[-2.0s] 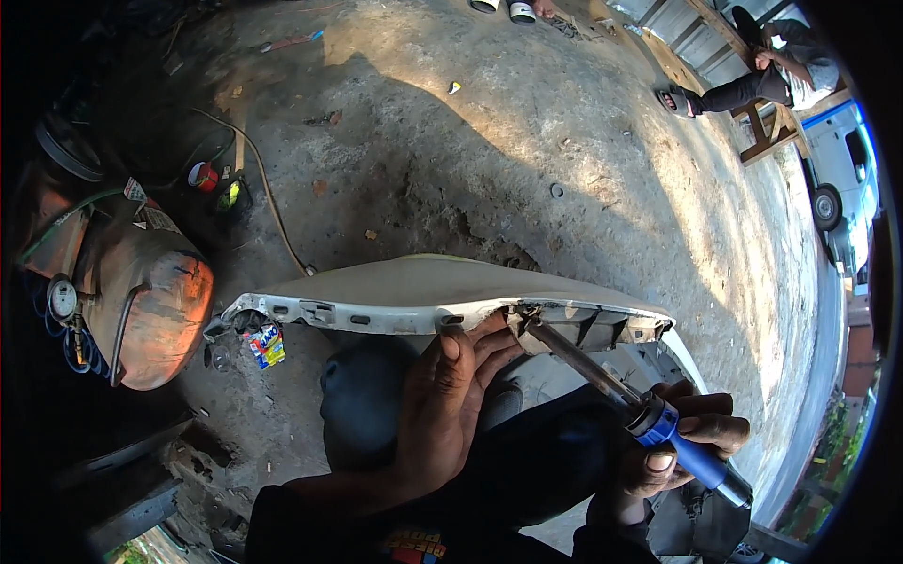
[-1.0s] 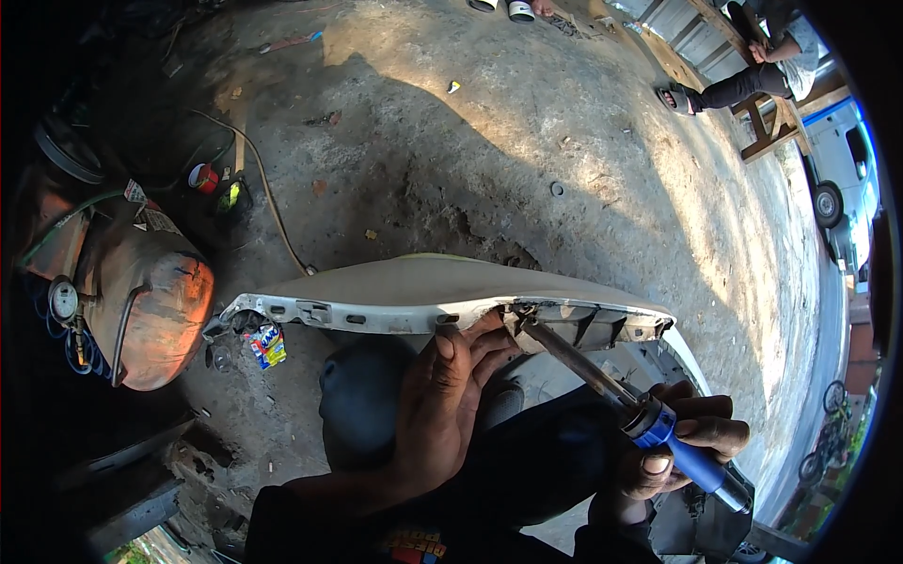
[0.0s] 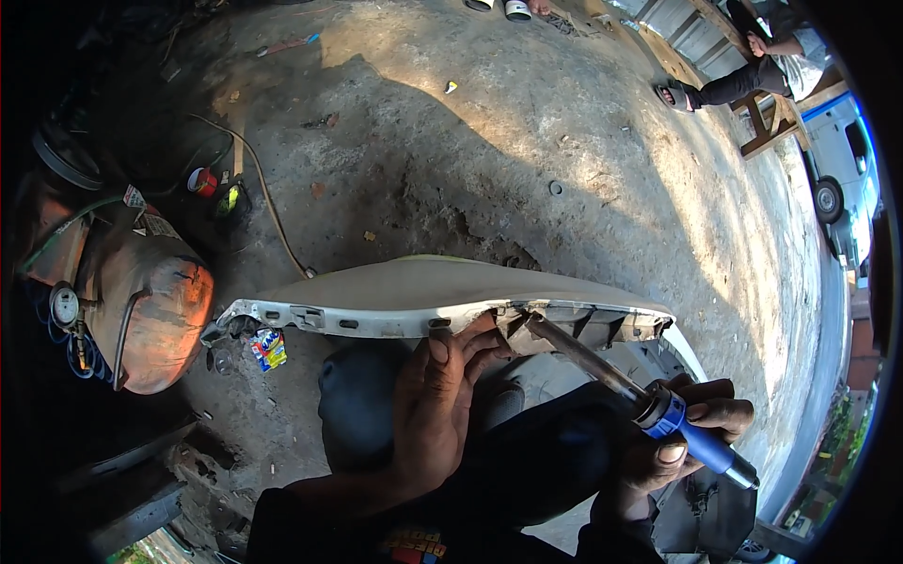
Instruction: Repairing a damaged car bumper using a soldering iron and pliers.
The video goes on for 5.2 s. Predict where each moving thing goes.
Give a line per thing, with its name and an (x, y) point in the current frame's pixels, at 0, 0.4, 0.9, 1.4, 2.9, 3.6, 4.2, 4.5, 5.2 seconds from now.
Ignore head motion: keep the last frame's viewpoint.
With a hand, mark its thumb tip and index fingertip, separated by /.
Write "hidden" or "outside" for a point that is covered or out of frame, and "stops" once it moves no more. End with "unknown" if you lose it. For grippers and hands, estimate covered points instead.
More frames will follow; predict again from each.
blue-handled soldering iron: (645, 400) (638, 414) (629, 423) (630, 420) (640, 404) stops
right hand: (665, 455)/(693, 410) (647, 477)/(686, 422) (615, 469)/(680, 437) (622, 470)/(682, 433) (663, 455)/(686, 405) (666, 436)/(698, 398) (670, 443)/(686, 401) (668, 445)/(687, 400) (663, 449)/(689, 405)

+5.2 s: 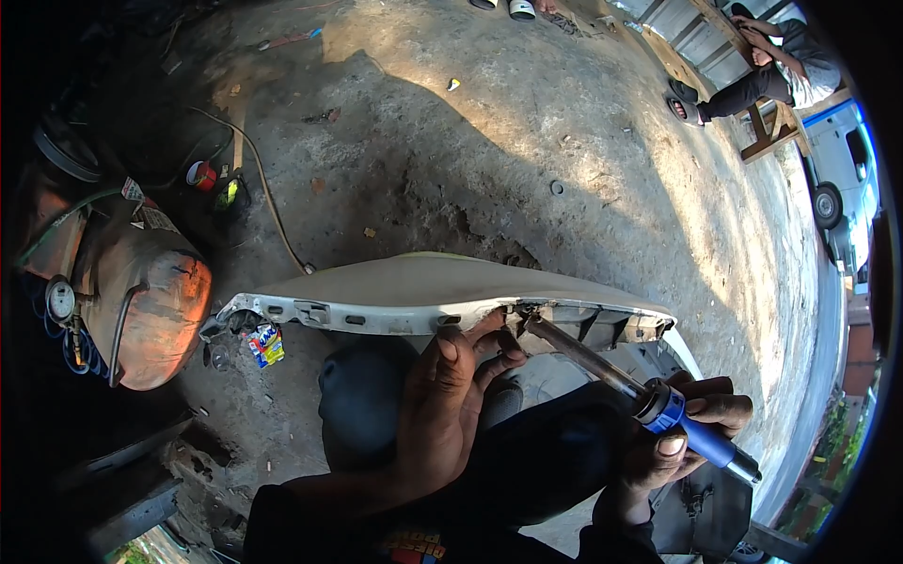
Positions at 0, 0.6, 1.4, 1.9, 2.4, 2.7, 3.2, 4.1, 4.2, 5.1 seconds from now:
right hand: (668, 449)/(691, 405) (661, 451)/(690, 404) (662, 456)/(690, 409) (659, 455)/(686, 411) (659, 451)/(688, 415) (656, 461)/(687, 415) stops

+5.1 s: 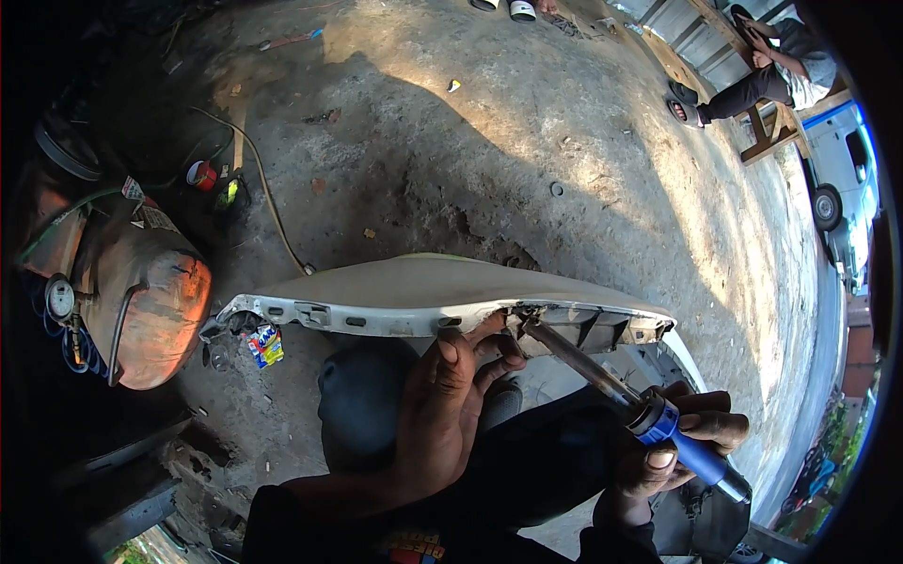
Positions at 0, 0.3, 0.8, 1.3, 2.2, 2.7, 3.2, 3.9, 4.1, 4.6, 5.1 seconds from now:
blue-handled soldering iron: (641, 412) (640, 412) (662, 401) (643, 400) (642, 408) (637, 416) (635, 420) (644, 408) (642, 404) (643, 401) (645, 395)
right hand: (654, 464)/(685, 422) (650, 467)/(685, 423) (695, 451)/(699, 405) (663, 443)/(691, 396) (658, 458)/(683, 411) (639, 480)/(680, 425) (628, 464)/(687, 429) (664, 458)/(687, 414) (660, 451)/(681, 411) (658, 450)/(685, 403) (681, 434)/(688, 394)

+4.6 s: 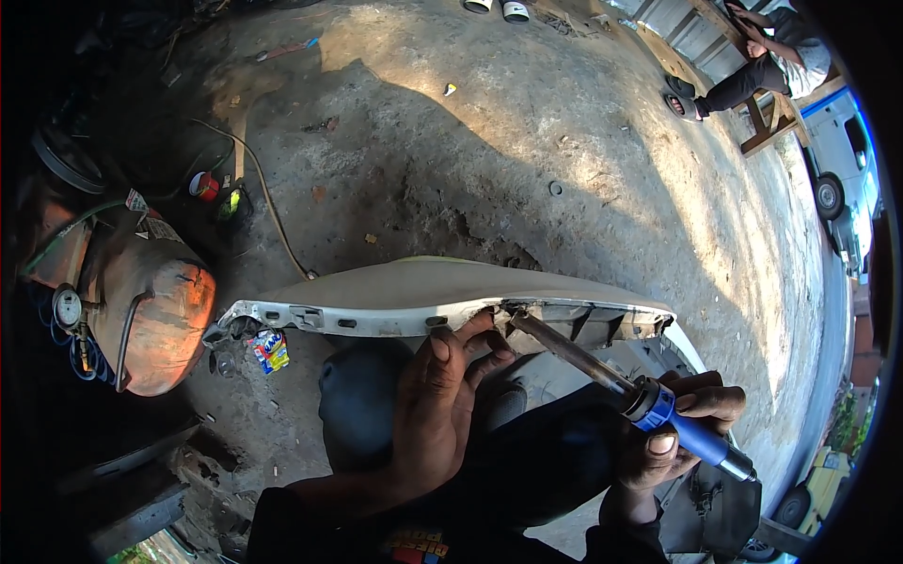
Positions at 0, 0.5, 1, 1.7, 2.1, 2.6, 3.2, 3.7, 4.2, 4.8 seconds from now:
blue-handled soldering iron: (638, 396) (640, 390) (640, 391) (649, 388) (644, 382) (644, 378) (646, 361) (645, 362) (648, 370) (644, 371)
right hand: (652, 446)/(683, 398) (675, 429)/(686, 388) (669, 432)/(682, 389) (680, 430)/(694, 384) (671, 424)/(692, 380) (678, 417)/(688, 374) (684, 388)/(688, 353) (686, 388)/(687, 353) (691, 400)/(691, 359) (682, 401)/(688, 363)

